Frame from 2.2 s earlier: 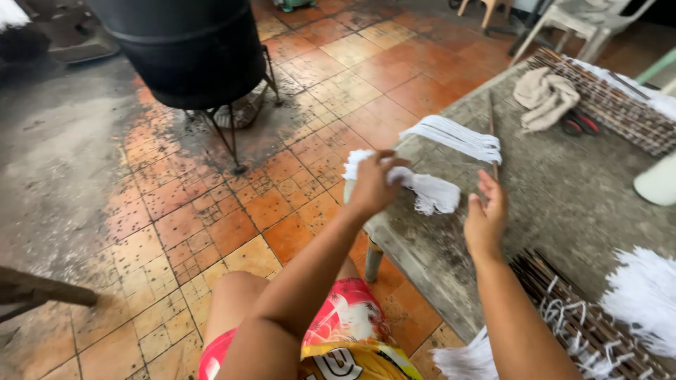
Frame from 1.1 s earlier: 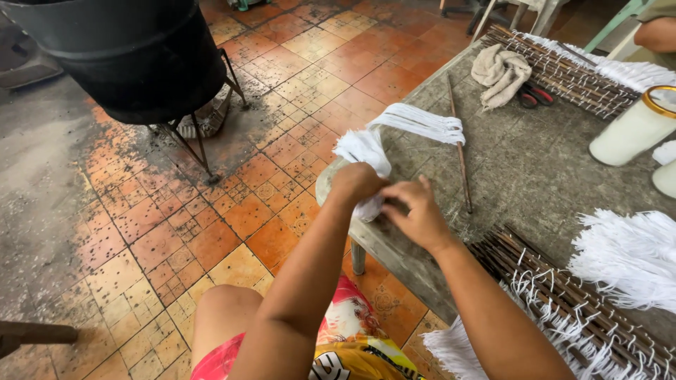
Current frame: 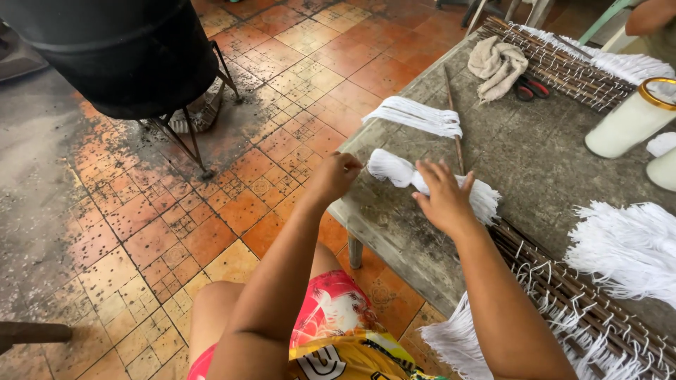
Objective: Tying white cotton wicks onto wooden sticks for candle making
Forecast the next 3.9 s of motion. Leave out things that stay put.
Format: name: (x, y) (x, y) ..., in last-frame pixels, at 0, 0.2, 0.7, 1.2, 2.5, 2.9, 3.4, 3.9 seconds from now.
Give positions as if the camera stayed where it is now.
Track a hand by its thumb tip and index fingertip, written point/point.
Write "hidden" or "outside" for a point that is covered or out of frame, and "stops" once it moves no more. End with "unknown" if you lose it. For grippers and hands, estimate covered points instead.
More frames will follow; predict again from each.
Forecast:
knotted bundle of white cotton wicks: (431, 184) (431, 183) (432, 183) (434, 182) (447, 177) stops
single white cotton wick: hidden hidden hidden (364, 157) (373, 245) (406, 177) (412, 180) (422, 179)
left hand: (359, 169)/(359, 167) (359, 168)/(356, 166) (375, 160)/(367, 163) (361, 156)/(359, 156) (376, 214)/(385, 221) (368, 190)/(367, 200) (342, 183)/(341, 179) (373, 186)/(367, 184)
right hand: (415, 198)/(418, 164) (415, 199)/(416, 168) (410, 205)/(411, 176) (399, 199)/(410, 183) (377, 211)/(379, 209) (467, 151)/(462, 155) (490, 155)/(482, 160) (490, 154)/(483, 159)

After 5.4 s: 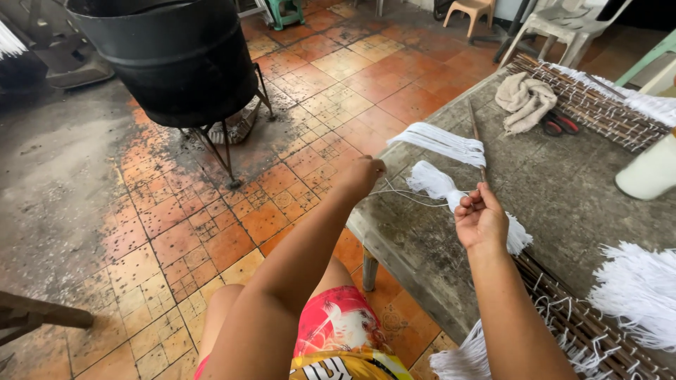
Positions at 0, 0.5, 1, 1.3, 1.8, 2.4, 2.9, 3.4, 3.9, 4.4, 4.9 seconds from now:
single white cotton wick: (423, 198) (414, 193) (417, 203) (415, 192) (391, 223) (400, 219) (400, 224) (404, 203) (403, 202) (396, 206) (386, 226)
left hand: (384, 173)/(383, 174) (367, 186)/(363, 185) (363, 196)/(359, 194) (354, 200)/(348, 192) (317, 228)/(324, 230) (395, 222)/(396, 218) (405, 229)/(407, 224) (404, 206)/(401, 206) (402, 206)/(398, 205) (381, 201)/(380, 203) (282, 209)/(284, 202)
right hand: (483, 181)/(480, 185) (479, 183)/(476, 186) (473, 184)/(473, 191) (484, 177)/(485, 183) (409, 207)/(412, 208) (388, 220)/(393, 217) (397, 218)/(386, 213) (412, 204)/(406, 195) (407, 211)/(408, 203) (422, 197)/(422, 194) (394, 216)/(397, 219)

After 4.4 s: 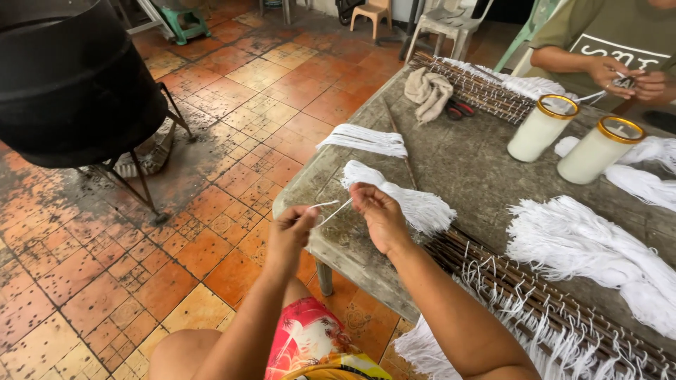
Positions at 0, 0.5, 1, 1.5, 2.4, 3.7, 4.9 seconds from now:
single white cotton wick: (332, 211) (327, 232) (329, 231) (319, 249) (326, 225) (328, 218) (366, 249)
left hand: (315, 209)/(315, 212) (214, 238)/(216, 230) (325, 231)/(329, 227) (280, 231)/(283, 230) (330, 221)/(327, 222) (332, 214)/(330, 215) (320, 251)/(316, 249)
right hand: (354, 197)/(354, 194) (331, 221)/(334, 224) (329, 226)/(330, 222) (320, 237)/(324, 236) (331, 219)/(331, 214) (335, 216)/(336, 211) (365, 198)/(375, 179)

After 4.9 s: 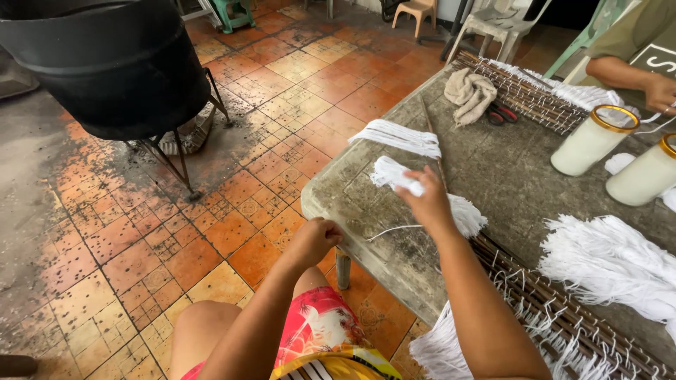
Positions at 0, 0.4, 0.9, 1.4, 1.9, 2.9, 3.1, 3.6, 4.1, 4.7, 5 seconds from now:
knotted bundle of white cotton wicks: (425, 193) (399, 206) (395, 206) (444, 176) (452, 183) stops
single white cotton wick: hidden hidden hidden (247, 191) (373, 207) (373, 202) (378, 201) (386, 201) (382, 191) (398, 191) (395, 191)
left hand: (342, 240)/(338, 237) (335, 206)/(333, 206) (340, 210)/(336, 211) (185, 183)/(190, 185) (360, 217)/(356, 216) (310, 207)/(307, 205) (309, 194)/(306, 193) (338, 193)/(331, 194) (327, 180)/(329, 182) (330, 168)/(329, 171) (357, 194)/(353, 193)
right hand: (392, 193)/(404, 175) (382, 213)/(380, 215) (382, 214)/(378, 216) (425, 188)/(429, 173) (353, 229)/(352, 210) (443, 177)/(436, 182) (443, 173)/(437, 179) (441, 175)/(435, 180) (436, 174)/(432, 178) (442, 174)/(439, 180) (444, 175)/(439, 180)

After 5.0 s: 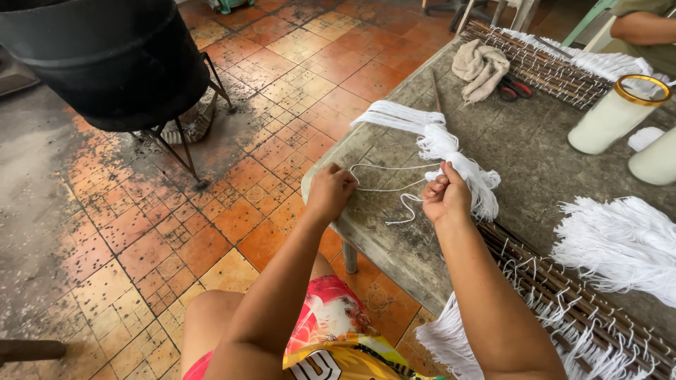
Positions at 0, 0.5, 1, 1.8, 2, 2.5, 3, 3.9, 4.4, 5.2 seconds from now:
knotted bundle of white cotton wicks: (459, 167) (459, 167) (459, 167) (459, 167) (459, 167) (459, 167) (459, 167) (459, 167) (459, 167) (437, 173)
single white cotton wick: (396, 178) (386, 166) (342, 214) (362, 197) (372, 209) (354, 207) (356, 202) (393, 197) (419, 205) (398, 222)
left hand: (356, 184)/(352, 182) (334, 183)/(329, 175) (281, 214)/(281, 217) (367, 203)/(365, 199) (376, 214)/(375, 206) (351, 200)/(350, 198) (356, 200)/(354, 200) (366, 220)/(365, 221) (385, 155)/(381, 152) (387, 184)/(385, 179)
right hand: (447, 160)/(442, 165) (446, 152)/(443, 154) (368, 191)/(369, 189) (370, 188)/(362, 194) (361, 197)/(368, 208) (360, 196)/(359, 197) (359, 198)/(360, 199) (411, 163)/(413, 143) (473, 152)/(482, 145) (442, 156)/(443, 156)

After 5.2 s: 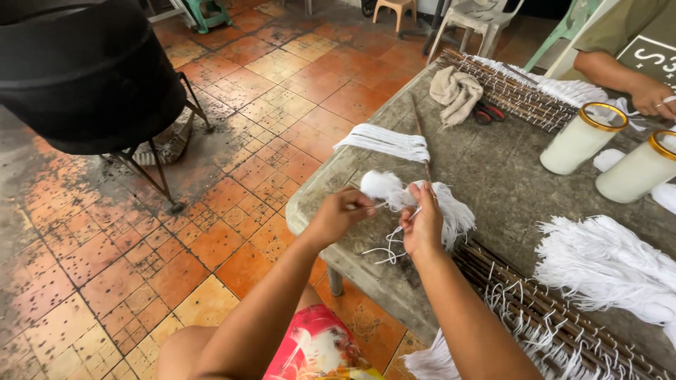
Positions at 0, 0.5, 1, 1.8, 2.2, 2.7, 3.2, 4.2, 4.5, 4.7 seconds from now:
single white cotton wick: (378, 207) (144, 218) (338, 229) (349, 235) (351, 228) (361, 226) (357, 211) (367, 215) stops
left hand: (374, 214)/(372, 209) (127, 205)/(130, 211) (311, 238)/(314, 232) (334, 234)/(334, 229) (343, 235)/(344, 232) (357, 234)/(362, 222) (314, 218)/(316, 221) outside/(431, 365) (320, 224)/(321, 218) (321, 218)/(318, 217)
right hand: (427, 184)/(427, 183) (387, 192)/(387, 205) (350, 240)/(346, 220) (342, 245)/(345, 240) (337, 246)/(334, 224) (345, 234)/(343, 234) (406, 187)/(411, 196) (425, 187)/(427, 187) (428, 185)/(430, 194) (428, 186)/(430, 194)

